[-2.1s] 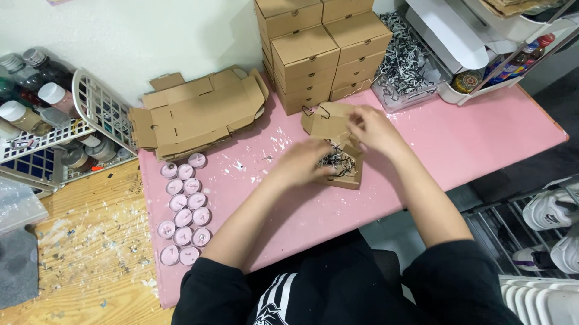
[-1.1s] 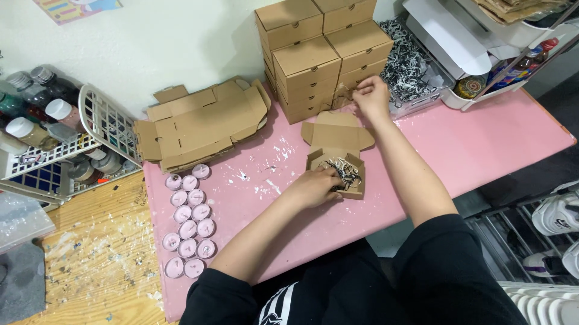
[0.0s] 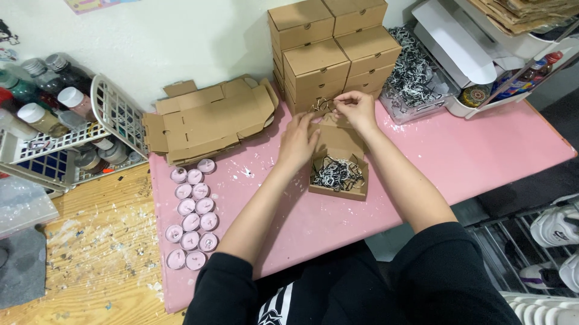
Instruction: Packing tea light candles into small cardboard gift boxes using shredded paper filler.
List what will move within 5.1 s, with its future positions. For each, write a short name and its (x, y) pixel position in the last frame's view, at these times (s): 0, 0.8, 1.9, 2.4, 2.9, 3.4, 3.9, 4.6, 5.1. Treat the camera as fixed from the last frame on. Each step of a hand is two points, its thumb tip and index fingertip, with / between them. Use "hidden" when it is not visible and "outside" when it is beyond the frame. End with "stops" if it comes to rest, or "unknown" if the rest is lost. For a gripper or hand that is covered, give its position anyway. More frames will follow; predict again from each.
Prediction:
small clear plastic bag: hidden hidden (403, 104) (412, 79) (412, 82) (324, 115) (281, 169) (275, 158) (269, 168)
bunch of black and white shredded paper: (338, 173) (338, 173) (341, 172) (347, 176) (330, 182) stops
few loose paper shreds: (324, 107) (412, 84) hidden hidden hidden hidden hidden hidden hidden
left hand: (318, 132)/(311, 113) (345, 137)/(346, 120) (325, 178)/(331, 169) (328, 186)/(337, 177) (346, 160)/(339, 144) (303, 141)/(298, 130) (279, 157)/(264, 116) (266, 161)/(264, 145) (260, 162)/(259, 157)
right hand: (336, 102)/(335, 100) (414, 68)/(413, 66) (400, 110)/(409, 94) (413, 93)/(426, 56) (425, 79)/(430, 75) (337, 128)/(339, 125) (298, 151)/(297, 148) (281, 163)/(284, 143) (277, 170)/(271, 146)

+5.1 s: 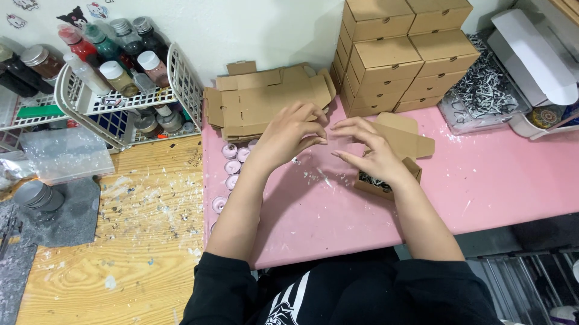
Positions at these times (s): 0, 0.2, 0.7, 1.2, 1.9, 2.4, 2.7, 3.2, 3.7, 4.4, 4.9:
small clear plastic bag: (329, 152) (331, 154) (318, 151) (278, 99) (284, 116) (343, 151) (354, 158) (401, 147) (438, 142) (426, 166) (444, 155)
pink tea light candle: (253, 144) (253, 144) hidden hidden (314, 132) (333, 133) (340, 142) (383, 148) (422, 150) (426, 170) (450, 155)
left hand: (322, 144)/(322, 139) (324, 149)/(324, 143) (315, 136)/(314, 131) (282, 108)/(275, 102) (288, 120)/(284, 113) (322, 154)/(324, 148) (328, 139)/(327, 135) (358, 143)/(348, 133) (370, 152)/(355, 124) (376, 195)/(363, 142) (374, 197)/(368, 149)
right hand: (336, 155)/(335, 130) (336, 154)/(336, 140) (341, 163)/(337, 153) (273, 166)/(272, 144) (316, 147)/(320, 123) (342, 141)/(325, 124) (345, 139)/(331, 120) (374, 130)/(370, 127) (409, 143)/(410, 126) (390, 177)/(386, 162) (406, 160)/(409, 150)

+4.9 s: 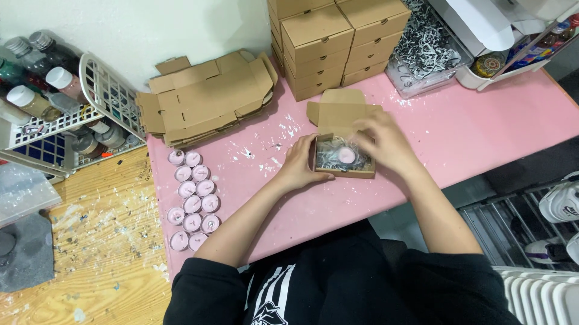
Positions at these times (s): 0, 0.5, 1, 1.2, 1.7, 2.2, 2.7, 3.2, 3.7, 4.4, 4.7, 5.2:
small brown cardboard gift box: (344, 144) (345, 141) (331, 132) (331, 134) (328, 138) (328, 138) (326, 137) (332, 128) outside outside stops
small brown cardboard gift box: (208, 96) (208, 96) (208, 96) (208, 96) (208, 96) (208, 96) (208, 96) (208, 96) (208, 96) (201, 93) (204, 91) (230, 78)
left hand: (331, 180)/(317, 133) (334, 181)/(318, 130) (324, 162)/(300, 115) (323, 159)/(296, 119) (319, 157)/(294, 123) (313, 149)/(301, 120) (312, 150)/(307, 130) (325, 158)/(307, 128) (324, 63)/(318, 26) (271, 76)/(255, 49) (245, 111)/(242, 103) (248, 95)/(248, 87)
right hand: (353, 139)/(356, 128) (372, 129)/(382, 113) (354, 146)/(353, 122) (348, 148)/(353, 125) (342, 155)/(353, 118) (343, 151)/(348, 123) (345, 148)/(343, 134) (351, 138)/(352, 117) outside (396, 2)/outside (285, 119)/(274, 95) (252, 157)/(273, 89)

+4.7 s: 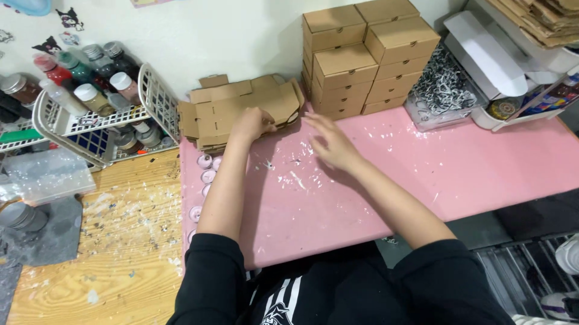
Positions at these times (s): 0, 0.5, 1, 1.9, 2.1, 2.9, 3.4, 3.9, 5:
small brown cardboard gift box: (240, 108) (268, 100) (343, 132) (321, 148) (320, 155) (316, 145) (320, 135) (321, 140) (359, 153)
left hand: (273, 130)/(271, 122) (282, 115)/(282, 109) (306, 162)/(294, 131) (309, 176)/(292, 140) (307, 181)/(287, 133) (308, 191)/(293, 164) (307, 167)/(294, 151) (304, 170)/(293, 154) (343, 136)/(342, 139)
right hand: (310, 140)/(303, 118) (276, 171)/(304, 112) (365, 146)/(374, 130) (375, 155)/(356, 122) (357, 180)/(352, 133) (339, 178)/(348, 137) (332, 169)/(348, 136) (333, 165)/(346, 145) (379, 140)/(387, 133)

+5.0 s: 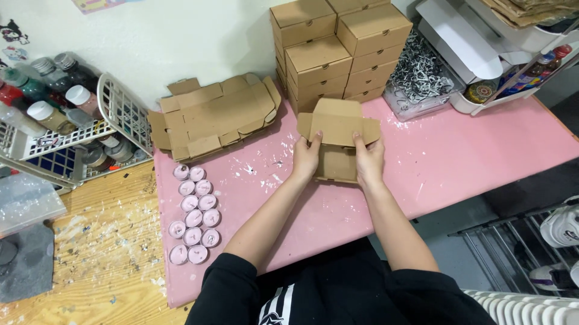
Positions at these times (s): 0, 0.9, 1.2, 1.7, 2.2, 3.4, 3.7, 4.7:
small brown cardboard gift box: (337, 147) (343, 168) (343, 168) (343, 168) (343, 168) (343, 168) (343, 168) (346, 164)
bunch of black and white shredded paper: hidden (419, 83) (430, 72) (421, 75) (411, 71) (341, 154) (339, 169) (347, 173)
left hand: (320, 132)/(320, 134) (395, 113)/(398, 104) (428, 84)/(428, 41) (418, 74)/(420, 65) (424, 52)/(428, 48) (332, 152)/(343, 137) (321, 171)/(344, 154) (338, 166)/(341, 161)
right hand: (356, 132)/(363, 125) (431, 75)/(430, 65) (446, 69)/(439, 54) (424, 83)/(435, 53) (417, 99)/(416, 82) (356, 164)/(351, 150) (357, 174)/(351, 158) (383, 143)/(373, 139)

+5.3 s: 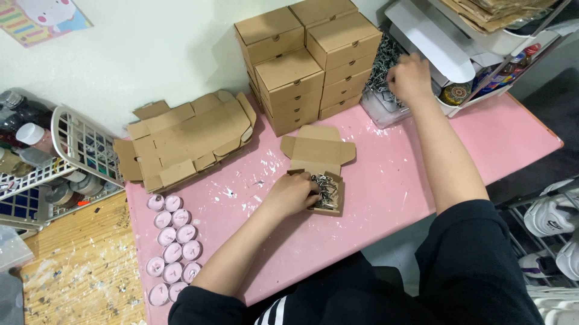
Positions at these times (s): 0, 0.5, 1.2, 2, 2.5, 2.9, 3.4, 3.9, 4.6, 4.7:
small brown cardboard gift box: (318, 181) (319, 181) (316, 183) (303, 192) stops
small clear plastic bag: hidden (382, 89) (390, 98) (300, 165) (257, 168) (249, 174) (243, 187) (186, 156) (191, 161) (192, 157)
pink tea light candle: (186, 234) (186, 234) (186, 234) (186, 234) (186, 234) (186, 234) (186, 234) (186, 234) (191, 222) (201, 213)
left hand: (317, 200)/(312, 195) (316, 197)/(312, 185) (303, 190)/(298, 170) (292, 161)/(295, 155) (253, 165)/(252, 160) (245, 173)/(239, 150) (239, 184)/(235, 176) (176, 166)/(167, 161) (183, 164)/(176, 162) (185, 165)/(179, 161)
right hand: (396, 83)/(391, 77) (387, 105)/(388, 93) (381, 98)/(403, 86) (296, 135)/(303, 145) (270, 167)/(266, 152) (266, 176)/(264, 168) (255, 187)/(246, 168) (218, 224)/(207, 209) (189, 232)/(186, 203) (199, 225)/(198, 203)

